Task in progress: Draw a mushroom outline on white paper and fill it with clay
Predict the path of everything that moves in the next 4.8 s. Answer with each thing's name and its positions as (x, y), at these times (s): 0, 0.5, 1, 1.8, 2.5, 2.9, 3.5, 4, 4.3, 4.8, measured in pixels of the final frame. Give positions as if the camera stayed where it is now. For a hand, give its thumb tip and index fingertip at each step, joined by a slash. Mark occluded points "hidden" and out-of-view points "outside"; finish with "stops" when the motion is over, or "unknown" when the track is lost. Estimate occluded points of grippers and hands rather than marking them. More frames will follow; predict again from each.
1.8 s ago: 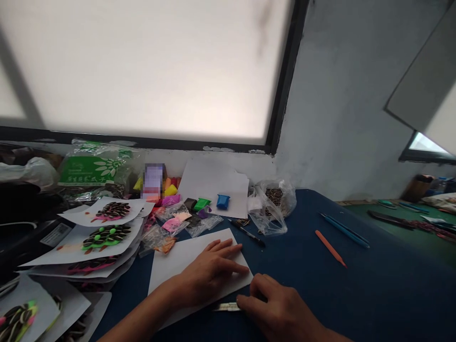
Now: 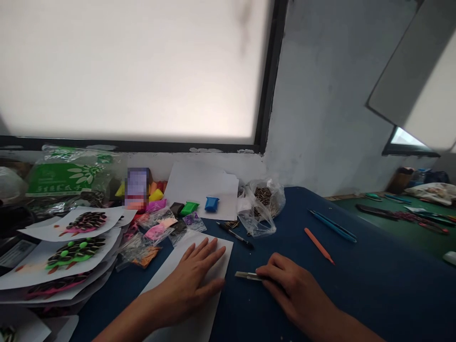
white paper sheet: (185, 290) (186, 289) (191, 288) (192, 287) (193, 288) (193, 286) (194, 279) (197, 276) stops
slim metal utility knife: (257, 277) (255, 263) (255, 255) (253, 253) (256, 253) (259, 246) (234, 236) (237, 233) (241, 233) (241, 232)
left hand: (226, 279)/(228, 247) (220, 324)/(225, 251) (221, 253)/(219, 237) (220, 255)/(227, 238) (209, 253)/(226, 234) (208, 250)/(223, 239) (201, 249)/(214, 230) (194, 242)/(197, 222) (192, 243)/(201, 228) (191, 241)/(202, 228)
right hand: (265, 277)/(253, 278) (261, 264)/(251, 265) (260, 255)/(250, 256) (256, 254)/(247, 254) (259, 254)/(250, 253) (243, 250)/(244, 252) (224, 239)/(229, 246) (226, 233)/(230, 241) (227, 230)/(233, 241) (228, 231)/(231, 240)

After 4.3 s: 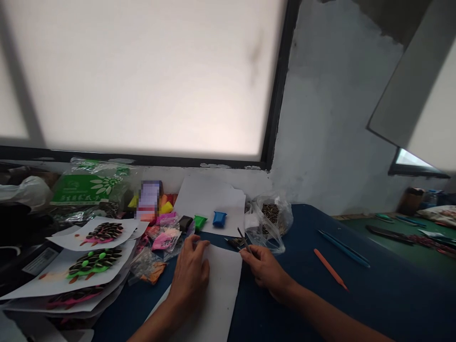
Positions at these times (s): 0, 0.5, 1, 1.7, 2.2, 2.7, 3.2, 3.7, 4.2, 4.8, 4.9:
white paper sheet: (205, 296) (205, 296) (205, 297) (205, 299) (205, 301) (203, 304) (195, 304) (194, 305) stops
slim metal utility knife: (249, 251) (250, 250) (248, 250) (250, 255) (259, 290) (257, 297) (254, 299) (255, 303) (253, 305) (253, 313) (251, 315)
left hand: (200, 259)/(208, 244) (198, 257)/(209, 244) (200, 262)/(211, 242) (201, 254)/(207, 256) (199, 251)/(204, 251) (218, 271)/(233, 265) (225, 283)/(238, 269) (222, 286)/(239, 270) (228, 287)/(239, 269) (232, 291)/(241, 271) (232, 290)/(240, 271)
right hand: (236, 247)/(242, 259) (237, 248)/(240, 258) (235, 251)/(239, 260) (251, 253)/(241, 246) (265, 292)/(251, 291) (263, 297)/(246, 297) (268, 300)/(246, 296) (269, 302)/(248, 302) (267, 305)/(247, 305) (265, 312)/(247, 315) (264, 313)/(248, 320)

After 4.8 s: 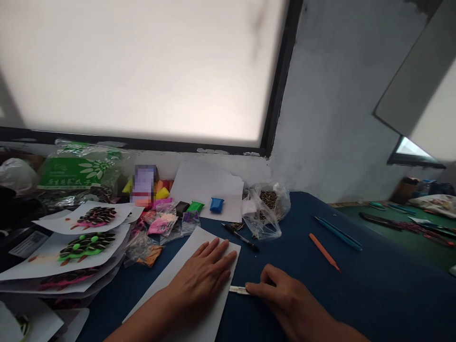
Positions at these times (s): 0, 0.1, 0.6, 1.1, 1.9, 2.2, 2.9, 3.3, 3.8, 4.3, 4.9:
white paper sheet: (190, 286) (189, 286) (189, 288) (189, 292) (189, 296) (189, 295) (192, 291) (189, 295) (189, 297) (192, 293) (192, 294)
slim metal utility knife: (249, 292) (247, 294) (246, 303) (241, 312) (235, 335) (234, 338) (239, 323) (235, 335) outside stops
left hand: (228, 272)/(238, 254) (229, 271)/(237, 254) (230, 271)/(237, 253) (230, 270)/(236, 252) (230, 270)/(236, 252) (225, 266)/(229, 256) (219, 285)/(225, 261) (218, 304)/(229, 275) (225, 312)/(230, 277) outside/(230, 288) outside/(228, 291)
right hand: (260, 291)/(243, 294) (259, 292)/(243, 298) (256, 301)/(243, 309) (251, 313)/(234, 315) (246, 332)/(231, 338) (247, 332)/(228, 338) (250, 322)/(232, 326) (250, 329)/(230, 335) (248, 338)/outside (248, 334)/(231, 341) (250, 340)/outside

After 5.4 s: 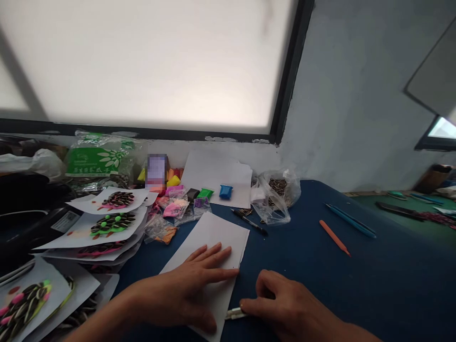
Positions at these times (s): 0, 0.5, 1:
slim metal utility knife: (244, 312) (241, 315) (241, 322)
left hand: (216, 336)/(240, 271) (200, 322)/(240, 272) (207, 324)/(240, 273)

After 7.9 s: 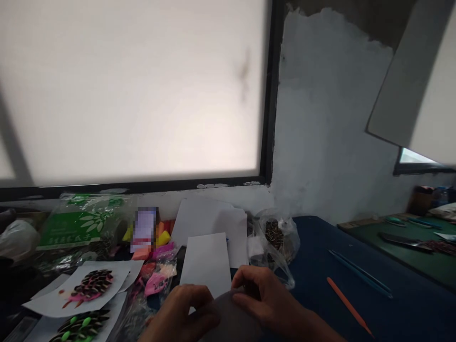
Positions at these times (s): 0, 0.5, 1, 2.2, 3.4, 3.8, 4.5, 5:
white paper sheet: (228, 320) (239, 298) (241, 297) outside outside outside outside outside
left hand: (209, 315)/(205, 324) (226, 280)/(205, 295) (235, 283)/(210, 305) (199, 331)/outside outside/(232, 321) outside/(237, 336) outside (203, 339)/(196, 340)
right hand: (232, 297)/(232, 300) (229, 254)/(232, 263) (226, 263)/(226, 273) (231, 311)/(238, 334) (236, 313)/(226, 302) outside outside/(195, 341) outside/(213, 311)

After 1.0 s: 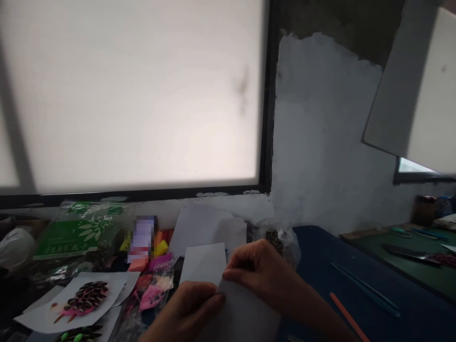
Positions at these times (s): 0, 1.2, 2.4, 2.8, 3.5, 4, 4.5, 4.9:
white paper sheet: (239, 314) outside outside outside outside outside outside outside
left hand: (232, 298)/(206, 322) outside outside outside outside outside outside outside
right hand: (223, 276)/(223, 287) (228, 330)/outside (234, 333)/(224, 319) outside outside outside/(210, 330) outside (221, 330)/outside

